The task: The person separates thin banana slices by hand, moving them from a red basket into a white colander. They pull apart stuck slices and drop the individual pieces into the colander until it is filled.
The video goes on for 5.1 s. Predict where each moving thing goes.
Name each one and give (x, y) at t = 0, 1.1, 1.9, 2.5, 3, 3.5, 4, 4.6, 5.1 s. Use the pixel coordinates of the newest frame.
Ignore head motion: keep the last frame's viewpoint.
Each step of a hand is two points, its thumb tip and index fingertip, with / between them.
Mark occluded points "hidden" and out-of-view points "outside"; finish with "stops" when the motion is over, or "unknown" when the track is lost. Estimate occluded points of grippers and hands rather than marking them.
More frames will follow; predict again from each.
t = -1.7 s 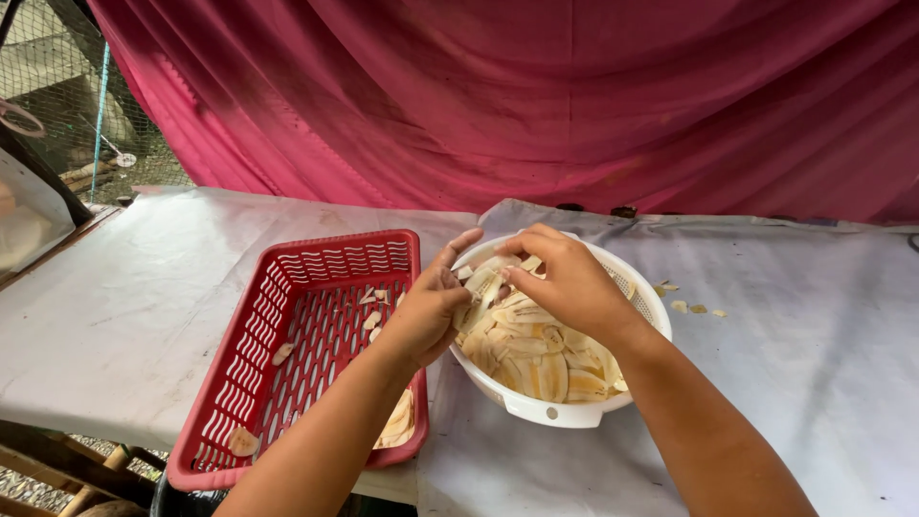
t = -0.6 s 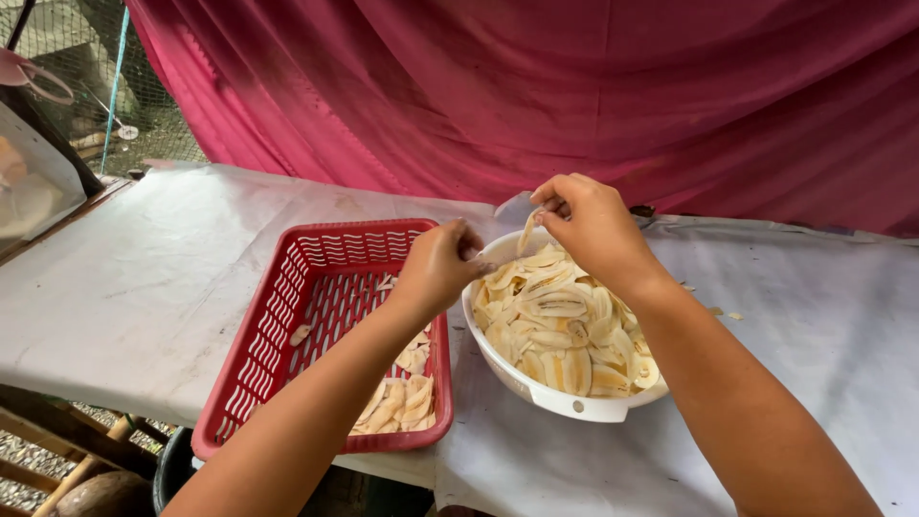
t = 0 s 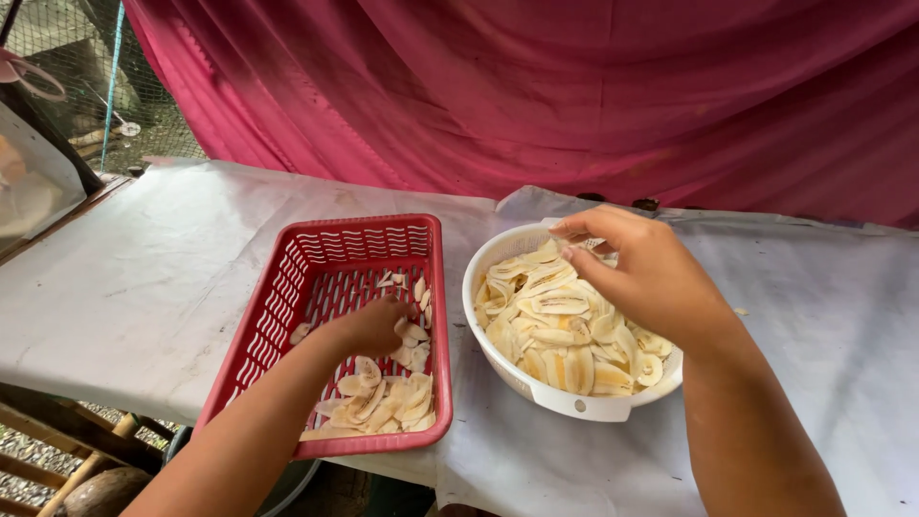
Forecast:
small bunch of banana slices: (409, 345) (394, 335) (504, 259) (485, 245) (485, 249) (484, 253) (493, 258) (486, 244) (496, 266)
left hand: (395, 339)/(417, 310) (404, 338)/(392, 331) (504, 277)/(504, 229) (482, 258)/(477, 217) (494, 267)/(485, 214) (498, 270)/(491, 214) (500, 280)/(498, 218) (477, 268)/(474, 211) (498, 287)/(502, 222)
right hand: (564, 248)/(555, 229) (557, 283)/(550, 261) (529, 273)/(527, 250) (540, 257)/(535, 253) (509, 261)/(500, 236) (506, 269)/(504, 245) (512, 277)/(510, 252) (529, 276)/(534, 268) (520, 283)/(504, 260)

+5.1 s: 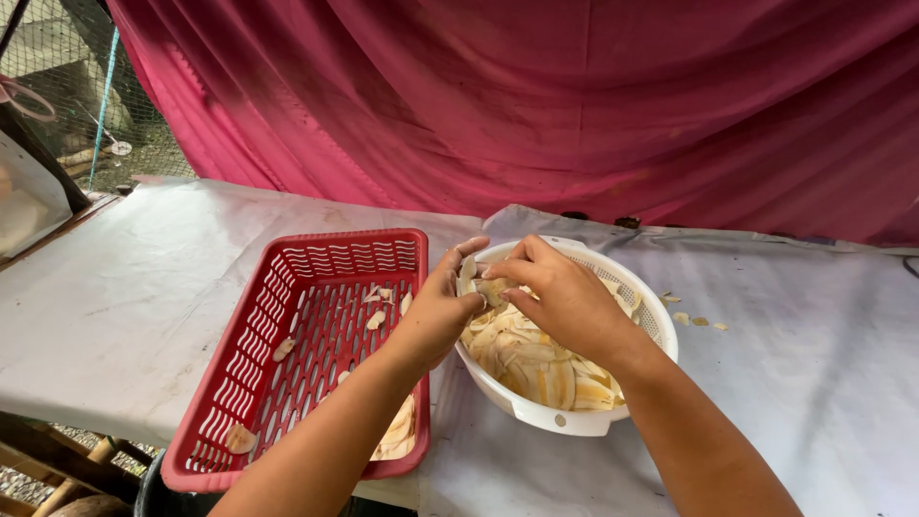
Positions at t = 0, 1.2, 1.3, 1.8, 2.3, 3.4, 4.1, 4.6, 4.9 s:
small bunch of banana slices: (481, 283) (472, 267) (479, 274) (476, 276) (461, 256) (483, 281) (456, 265) (460, 277) (460, 278)
left hand: (483, 304)/(487, 241) (469, 288)/(465, 236) (477, 291)/(476, 238) (485, 296)/(483, 240) (457, 272)/(446, 230) (486, 283)/(482, 250) (461, 263)/(456, 241) (490, 284)/(483, 249) (494, 286)/(482, 244)
right hand: (503, 299)/(488, 277) (503, 280)/(497, 261) (501, 294)/(492, 262) (502, 300)/(500, 283) (517, 281)/(498, 264) (509, 279)/(508, 260) (542, 239)/(541, 228) (506, 280)/(497, 264) (505, 282)/(494, 269)

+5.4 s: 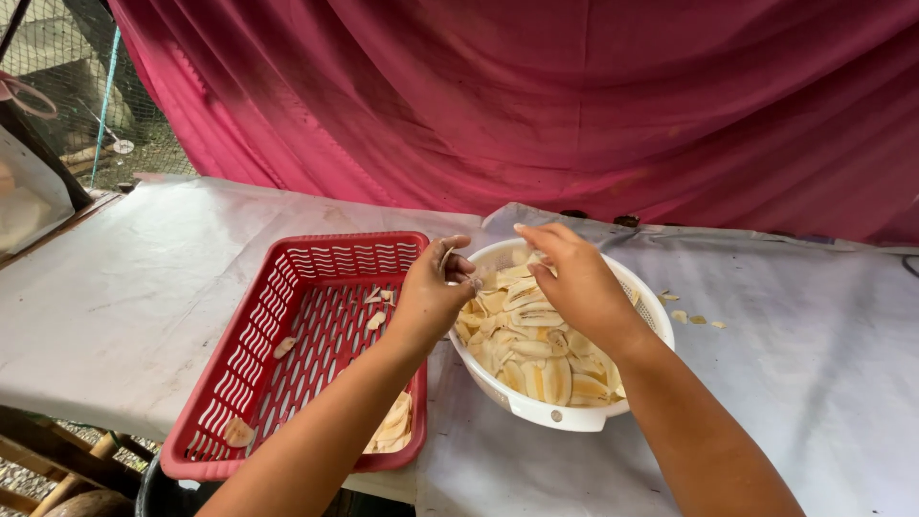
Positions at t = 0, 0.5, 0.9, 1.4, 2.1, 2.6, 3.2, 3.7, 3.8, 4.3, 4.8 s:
small bunch of banana slices: (447, 263) (488, 286) (513, 265) (511, 264) (544, 212) hidden hidden hidden hidden hidden hidden
large bunch of banana slices: (392, 422) (392, 422) (392, 422) (392, 422) (392, 422) (392, 422) (392, 422) (355, 414) (355, 406) (336, 328) (357, 390)
left hand: (479, 284)/(470, 242) (491, 251)/(515, 235) (502, 292)/(515, 275) (502, 286)/(505, 284) (443, 292)/(455, 275) (372, 403)/(358, 370) (354, 432)/(346, 410) (382, 436)/(385, 400) (378, 429)/(394, 391) (333, 317)/(341, 291) (374, 389)/(387, 364)
right hand: (529, 267)/(516, 229) (502, 274)/(502, 266) (528, 251)/(526, 247) (526, 250)/(523, 246) (564, 221)/(556, 209) (538, 244)/(527, 223) (522, 262)/(510, 237) (508, 289)/(486, 260) (507, 289)/(487, 262) (483, 312)/(464, 286) (474, 341)/(453, 313)

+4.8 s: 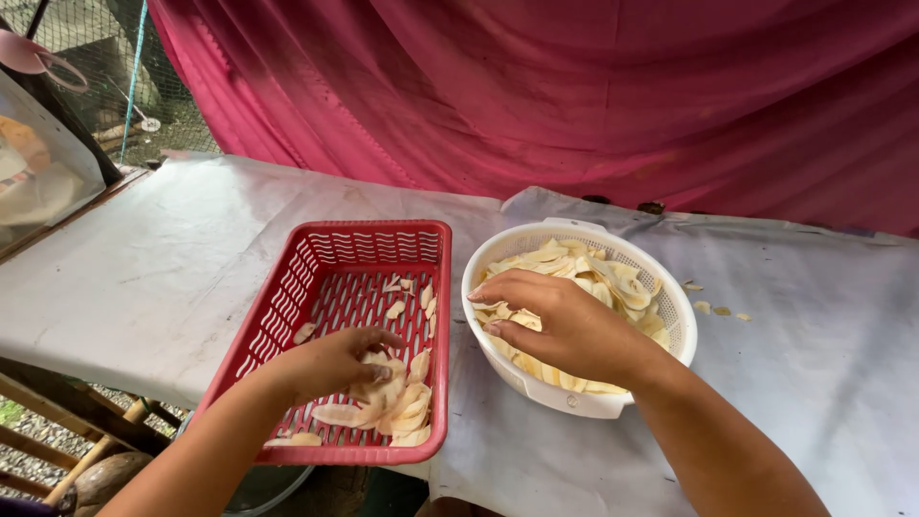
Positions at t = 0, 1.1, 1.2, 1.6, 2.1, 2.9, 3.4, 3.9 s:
large bunch of banana slices: (379, 379) (381, 355) (366, 333) (440, 271) (501, 279) (503, 285) (495, 280) (498, 270)
left hand: (392, 374)/(405, 349) (375, 366)/(378, 357) (370, 337)/(378, 331) (438, 265)/(454, 245) (501, 284)/(498, 273) (509, 294)/(525, 280) (493, 295)/(525, 253) (491, 248)/(518, 236)
right hand: (495, 330)/(474, 301) (491, 343)/(472, 314) (493, 342)/(472, 315) (499, 312)/(483, 290) (521, 299)/(515, 282) (524, 304)/(518, 292) (588, 216)/(583, 202) (511, 283)/(519, 269)

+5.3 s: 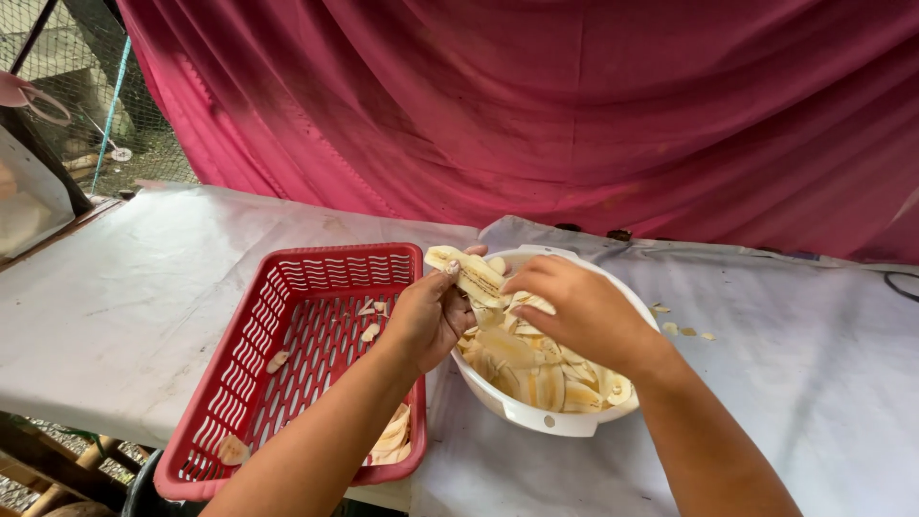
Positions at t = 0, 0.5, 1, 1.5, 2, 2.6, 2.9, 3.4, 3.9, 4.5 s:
large bunch of banana slices: (472, 279) (479, 285) (488, 294) (497, 308) (501, 323) (467, 282) (467, 276) (467, 281) (477, 294) (511, 332)
left hand: (451, 264)/(485, 249) (485, 292)/(495, 262) (491, 314)/(503, 268) (499, 331)/(510, 279) (501, 308)/(519, 290) (445, 265)/(474, 253) (440, 264)/(471, 245) (459, 287)/(471, 254) (480, 305)/(495, 271) (505, 347)/(532, 329)
right hand: (516, 314)/(509, 296) (516, 299)/(514, 289) (538, 278)/(528, 269) (544, 269)/(538, 258) (567, 251)/(562, 237) (552, 279)/(552, 264) (494, 339)/(496, 305) (493, 331)/(488, 318) (506, 310)/(504, 298) (528, 290)/(512, 274)

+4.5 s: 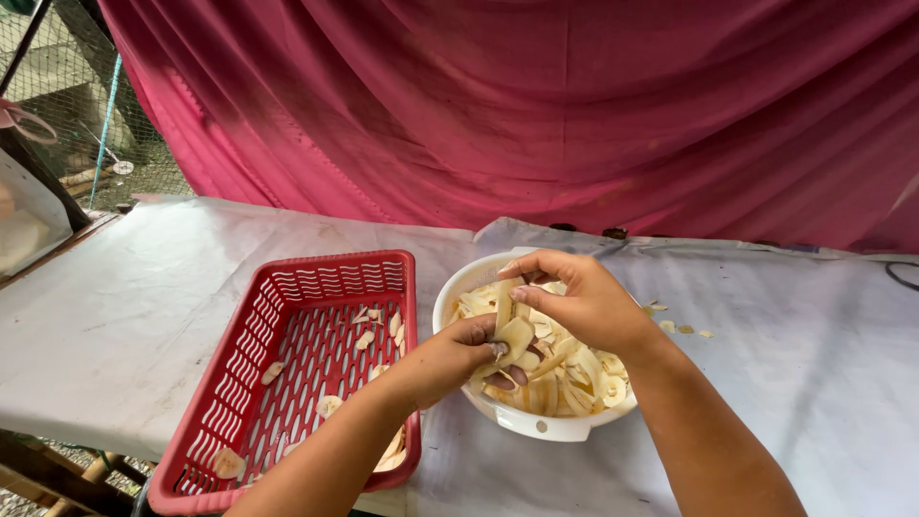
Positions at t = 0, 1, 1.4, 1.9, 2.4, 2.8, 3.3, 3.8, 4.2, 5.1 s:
large bunch of banana slices: (505, 336) (483, 316) (477, 296) (502, 314) (460, 287) (477, 297) (457, 283) (478, 296) (439, 272) (504, 311)
left hand: (500, 351)/(527, 333) (468, 293)/(503, 291) (460, 283)/(491, 277) (503, 333)/(514, 301) (459, 298)/(467, 270) (482, 315)/(491, 282) (472, 303)/(480, 277) (498, 326)/(504, 294) (452, 301)/(462, 270) (454, 303)/(464, 279)
right hand: (519, 294)/(504, 279) (514, 318)/(512, 309) (548, 324)/(543, 313) (540, 297)/(537, 292) (575, 280)/(560, 268) (519, 297)/(508, 275) (554, 284)/(539, 275) (543, 291)/(530, 282) (520, 319)/(506, 316) (510, 312)/(493, 293)

